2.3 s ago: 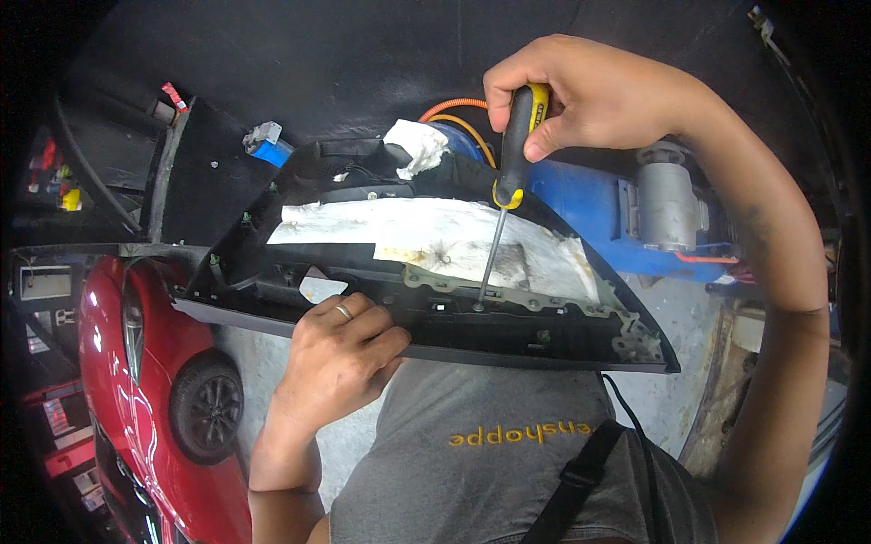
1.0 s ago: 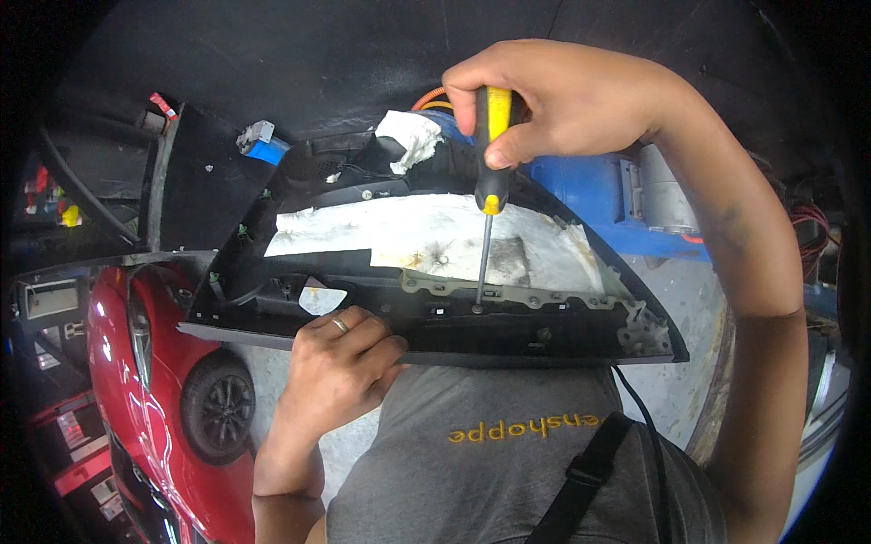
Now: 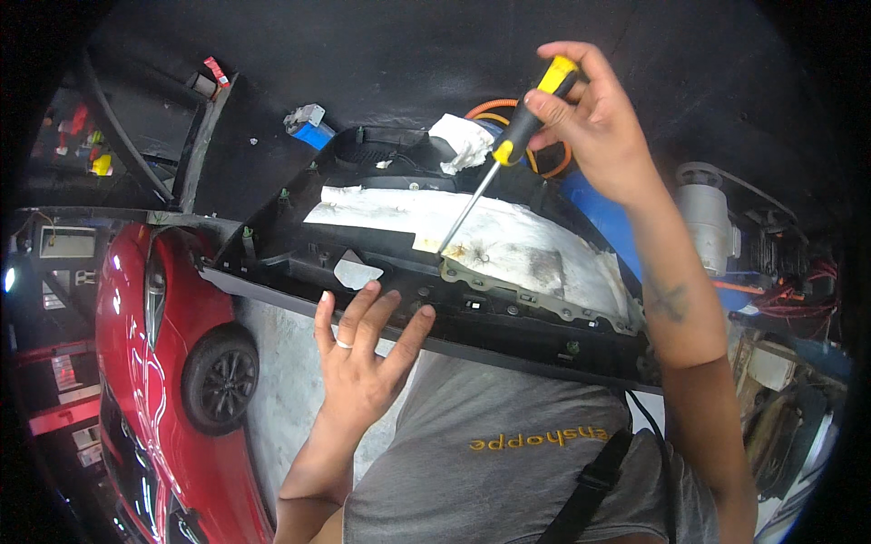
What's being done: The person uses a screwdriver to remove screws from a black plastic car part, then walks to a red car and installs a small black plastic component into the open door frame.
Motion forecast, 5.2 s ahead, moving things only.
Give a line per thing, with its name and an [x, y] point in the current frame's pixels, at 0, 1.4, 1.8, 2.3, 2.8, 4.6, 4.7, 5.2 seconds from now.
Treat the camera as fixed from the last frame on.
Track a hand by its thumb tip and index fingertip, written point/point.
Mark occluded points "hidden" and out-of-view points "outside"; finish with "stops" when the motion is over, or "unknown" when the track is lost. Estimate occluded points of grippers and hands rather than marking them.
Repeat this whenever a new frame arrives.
yellow and black screwdriver: [509, 150] [476, 156] [462, 160] [462, 166] [458, 160] [473, 176] [474, 176] [477, 162]
left hand: [409, 344]/[423, 317] [399, 344]/[410, 324] [399, 344]/[410, 325] [446, 198]/[407, 147] [455, 123]/[450, 102] [452, 356]/[393, 336] [453, 355]/[393, 337] [459, 352]/[391, 342]
right hand: [523, 97]/[532, 56] [471, 110]/[458, 65] [481, 69]/[427, 52] [418, 87]/[491, 87] [473, 69]/[440, 37] [507, 152]/[478, 135] [514, 153]/[480, 139] [501, 131]/[462, 112]

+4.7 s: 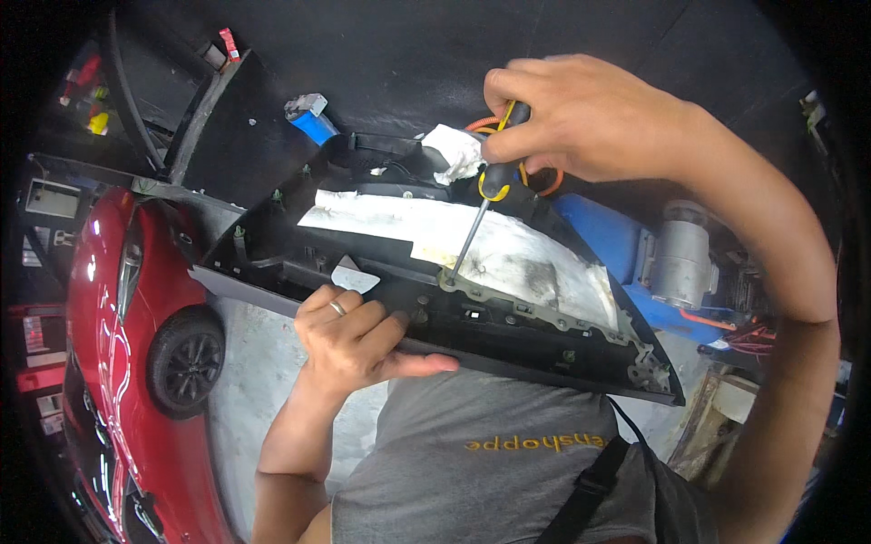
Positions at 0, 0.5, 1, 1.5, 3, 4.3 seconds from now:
yellow and black screwdriver: [494, 185] [496, 172] [507, 175] [503, 172] [505, 178] [487, 160]
left hand: [449, 359]/[390, 336] [456, 356]/[389, 340] [452, 365]/[397, 320] [459, 356]/[391, 328] stops
right hand: [534, 168]/[507, 150] [524, 146]/[490, 122] [537, 154]/[526, 125] [536, 148]/[513, 119] [527, 159]/[522, 127] [524, 150]/[508, 128]

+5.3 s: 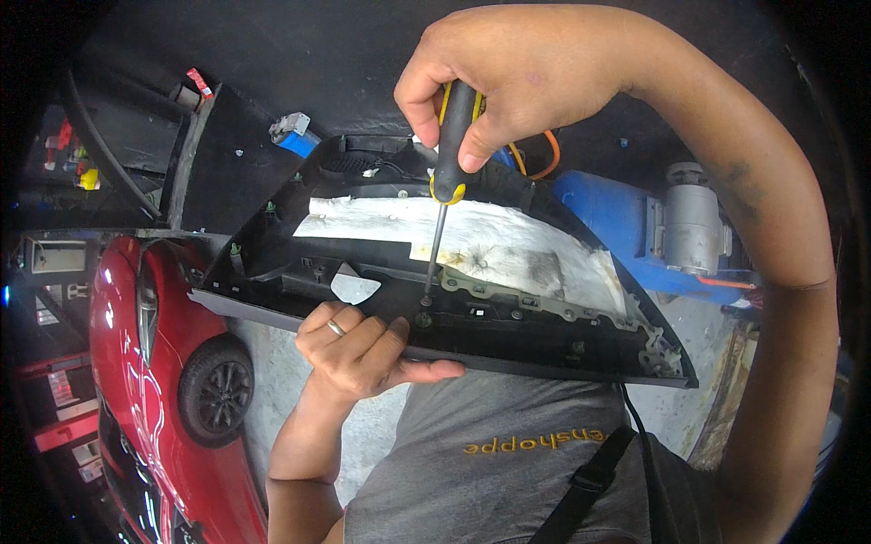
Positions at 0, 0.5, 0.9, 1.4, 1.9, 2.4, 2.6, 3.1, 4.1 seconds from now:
yellow and black screwdriver: [448, 185] [455, 189] [446, 190] [443, 187] [443, 188] [439, 190] [430, 186] [431, 185] [448, 193]
right hand: [474, 169]/[463, 144] [493, 179]/[464, 149] [479, 177]/[455, 151] [470, 167]/[459, 144] [468, 171]/[450, 146] [471, 171]/[445, 148] [473, 139]/[431, 113] [427, 133]/[409, 108] [417, 135]/[471, 110]

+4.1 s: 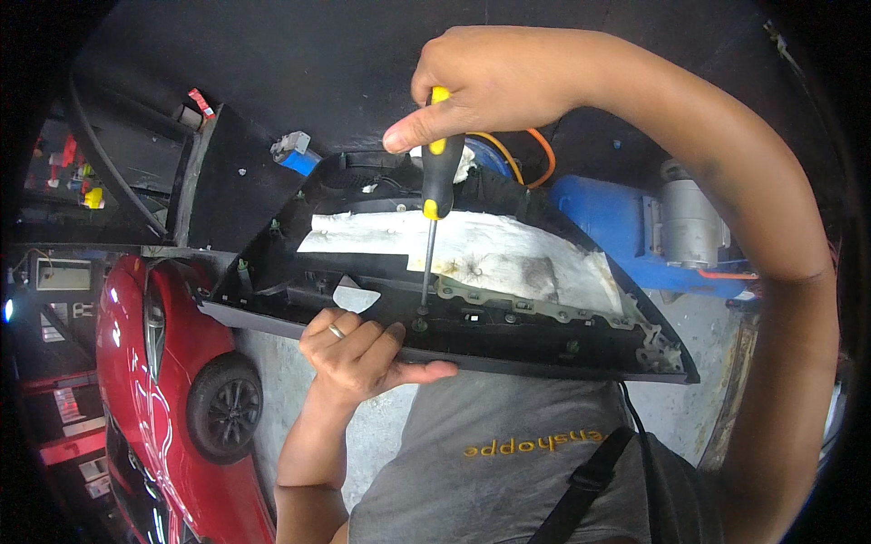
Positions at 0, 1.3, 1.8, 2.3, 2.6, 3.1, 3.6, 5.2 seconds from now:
yellow and black screwdriver: [434, 201] [430, 198] [429, 199] [443, 198] [443, 200] [420, 202] [429, 205] [842, 305]
left hand: [451, 362]/[390, 341] [445, 363]/[384, 343] [452, 360]/[389, 339] [448, 363]/[386, 344] [448, 360]/[386, 340] [446, 368]/[388, 343] [450, 363]/[389, 340] [483, 37]/outside
right hand: [401, 148]/[453, 121] [435, 166]/[428, 149] [441, 171]/[411, 151] [457, 162]/[450, 139] [421, 169]/[461, 140] [414, 167]/[415, 142] [439, 170]/[433, 147] unknown

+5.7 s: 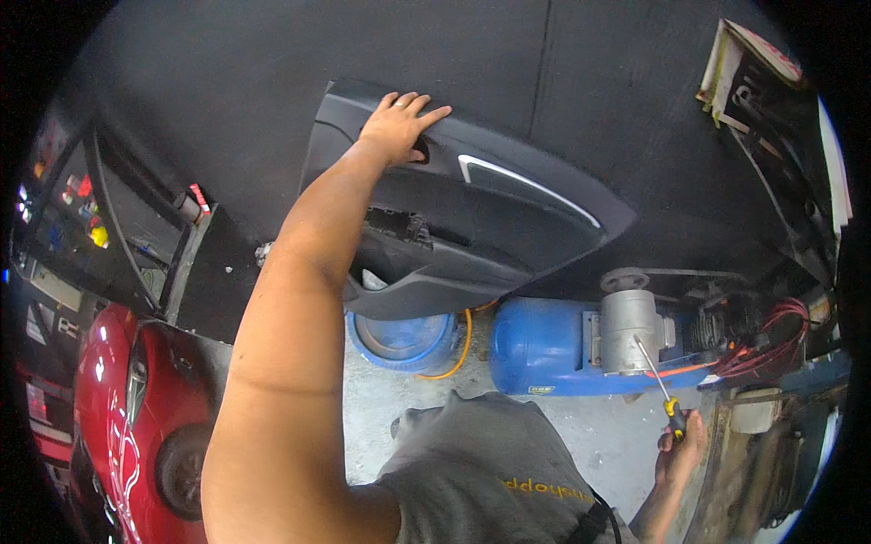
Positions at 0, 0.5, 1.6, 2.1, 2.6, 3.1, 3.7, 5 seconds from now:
yellow and black screwdriver: [670, 404] [663, 381] [330, 478] outside outside outside outside outside
black car door trim panel: [449, 211] [427, 237] [387, 249] [387, 249] hidden hidden hidden hidden
left hand: [418, 153]/[450, 108] [404, 156]/[428, 129] [292, 472]/[323, 463] outside outside outside outside outside
right hand: [700, 412]/[686, 414] [693, 379]/[680, 388] [336, 496]/[303, 475] outside/[134, 531] [82, 480]/[85, 481] [84, 500]/[84, 497] [183, 511]/[192, 500] [90, 493]/[95, 501]

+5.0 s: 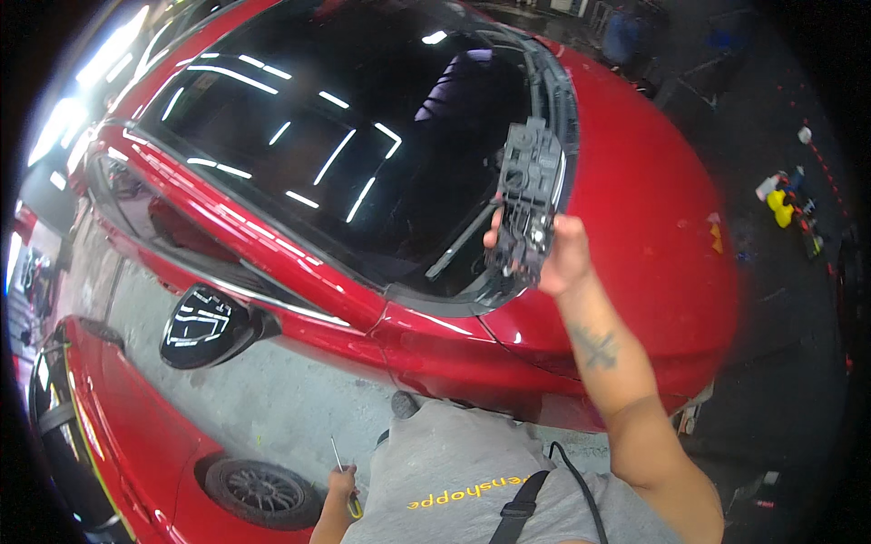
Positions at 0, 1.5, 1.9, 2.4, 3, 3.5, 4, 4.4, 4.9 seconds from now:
yellow and black screwdriver: [346, 483] [339, 449] [339, 450] [338, 447] [329, 434] [331, 430] [332, 432] [336, 420] [352, 375]
black plastic door handle assembly: [527, 201] [532, 235] [534, 235] [534, 234] [489, 265] [498, 273] [496, 271] [487, 279] [442, 333]
left hand: [355, 466]/[352, 469] [353, 449]/[349, 452] [353, 450]/[350, 453] [351, 450]/[348, 453] [342, 440]/[338, 446] [337, 437]/[334, 443] [336, 437]/[333, 444] [334, 448]/[332, 456] [395, 374]/[396, 321]
right hand: [560, 215]/[501, 195] [577, 250]/[497, 226] [577, 247]/[499, 224] [578, 242]/[500, 228] [521, 236]/[490, 279] [527, 242]/[498, 296] [520, 239]/[494, 292] [503, 247]/[487, 297] [428, 304]/[454, 340]

